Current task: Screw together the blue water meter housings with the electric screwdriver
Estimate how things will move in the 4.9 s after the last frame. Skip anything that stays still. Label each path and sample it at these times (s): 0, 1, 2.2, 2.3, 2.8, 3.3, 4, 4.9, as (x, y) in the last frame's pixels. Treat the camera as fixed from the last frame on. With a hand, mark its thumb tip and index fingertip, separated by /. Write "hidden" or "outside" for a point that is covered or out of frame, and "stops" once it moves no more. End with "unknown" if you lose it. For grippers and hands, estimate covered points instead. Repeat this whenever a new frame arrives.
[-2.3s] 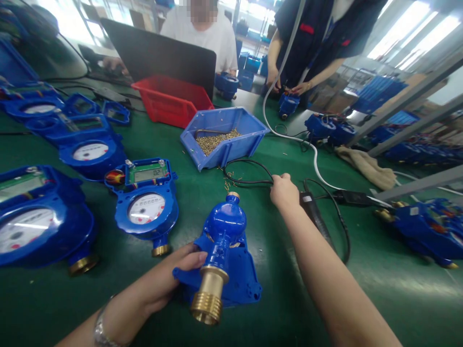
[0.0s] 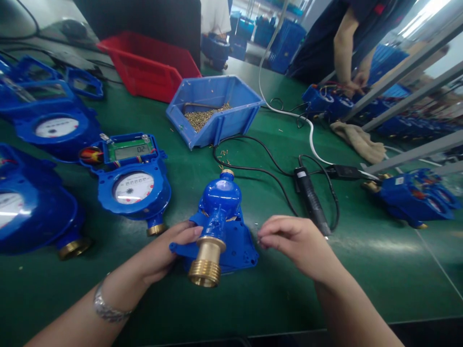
blue water meter with brass fittings: (217, 227) (218, 226) (219, 225) (219, 226) (223, 231) (225, 229) (239, 242) (243, 243)
black electric screwdriver: (311, 200) (311, 200) (311, 200) (311, 200) (311, 200) (311, 200) outside (365, 177)
left hand: (209, 229)/(212, 235) (208, 229)/(207, 236) (207, 226)/(209, 232) (208, 227)/(211, 231) (217, 229)/(225, 236) (219, 232)/(222, 237) (233, 241)/(235, 243) (237, 244)/(238, 235)
right hand: (258, 237)/(258, 240) (255, 259)/(254, 270) (238, 154)/(236, 157) (251, 166)/(251, 170) (223, 278)/(220, 295) (270, 246)/(265, 246) (393, 188)/(405, 170) (297, 202)/(305, 174)

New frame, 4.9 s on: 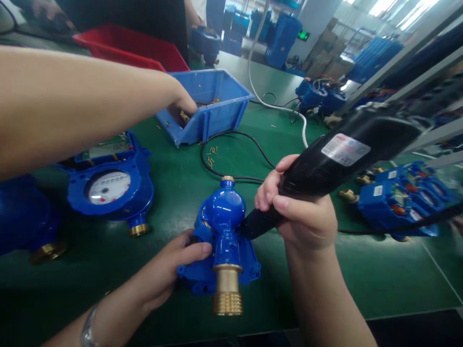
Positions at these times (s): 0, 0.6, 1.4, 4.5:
blue water meter with brass fittings: (224, 241) (233, 237) (230, 278) (178, 253)
black electric screwdriver: (333, 166) (330, 173) (405, 256) (317, 267)
right hand: (271, 196)/(280, 166) (273, 198)/(285, 176) (348, 263)/(375, 218) unknown

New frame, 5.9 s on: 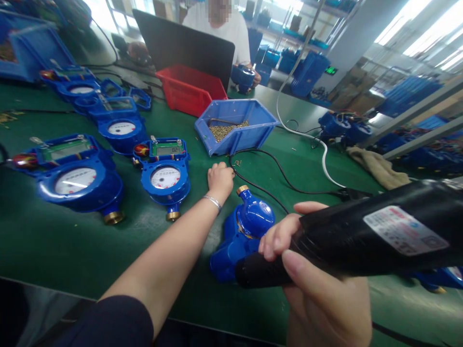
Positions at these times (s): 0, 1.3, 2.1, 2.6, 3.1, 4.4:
blue water meter with brass fittings: (245, 237) (240, 245) (232, 232) (234, 237) (259, 251) (276, 271)
black electric screwdriver: (351, 241) hidden (313, 189) (315, 190) (397, 176) (297, 225)
left hand: (235, 175)/(231, 175) (237, 227)/(229, 218) (243, 249)/(241, 229) (245, 250)/(242, 232) (241, 248)/(229, 232) (302, 287)/(290, 258)

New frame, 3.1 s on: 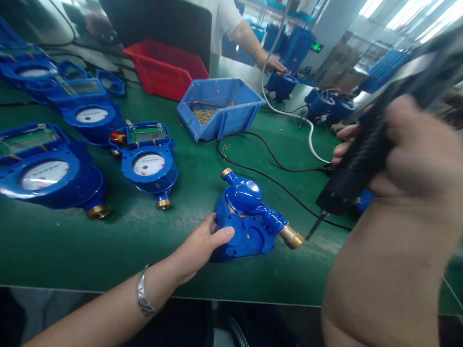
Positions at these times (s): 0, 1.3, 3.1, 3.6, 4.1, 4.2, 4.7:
blue water meter with brass fittings: (247, 220) (263, 232) (236, 222) (222, 223) (219, 220) (220, 221) (224, 214)
black electric screwdriver: (376, 140) (287, 198) stops
left hand: (234, 224)/(223, 213) (291, 250)/(280, 228) (245, 160)/(250, 176) (212, 181)/(213, 187) (205, 228)/(212, 214) (203, 231)/(209, 216) (218, 267)/(205, 213)
right hand: (383, 103)/(367, 119) (248, 250)/(251, 214) (294, 225)/(270, 200) (242, 214)/(242, 193) (226, 220)/(241, 186) (225, 222)/(242, 185) (235, 210)/(251, 177)

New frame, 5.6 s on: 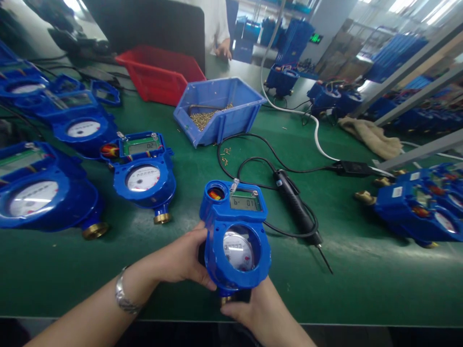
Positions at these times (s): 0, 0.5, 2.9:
blue water meter with brass fittings: (236, 239) (231, 237) (228, 231)
left hand: (219, 291)/(235, 236) (224, 292)/(238, 234) (207, 245)/(208, 223)
right hand: (227, 303)/(235, 246) (205, 272)/(235, 230) (267, 206)/(265, 191)

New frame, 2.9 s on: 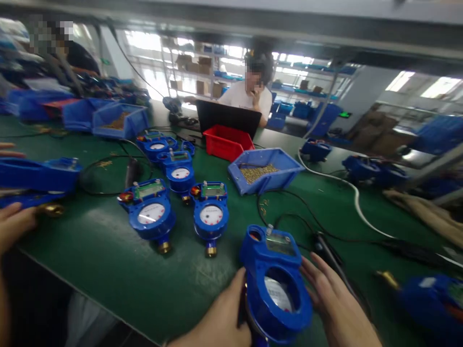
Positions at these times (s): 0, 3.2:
blue water meter with brass fittings: (273, 284) (297, 329)
left hand: (254, 293)/(253, 270) (303, 293)/(305, 293)

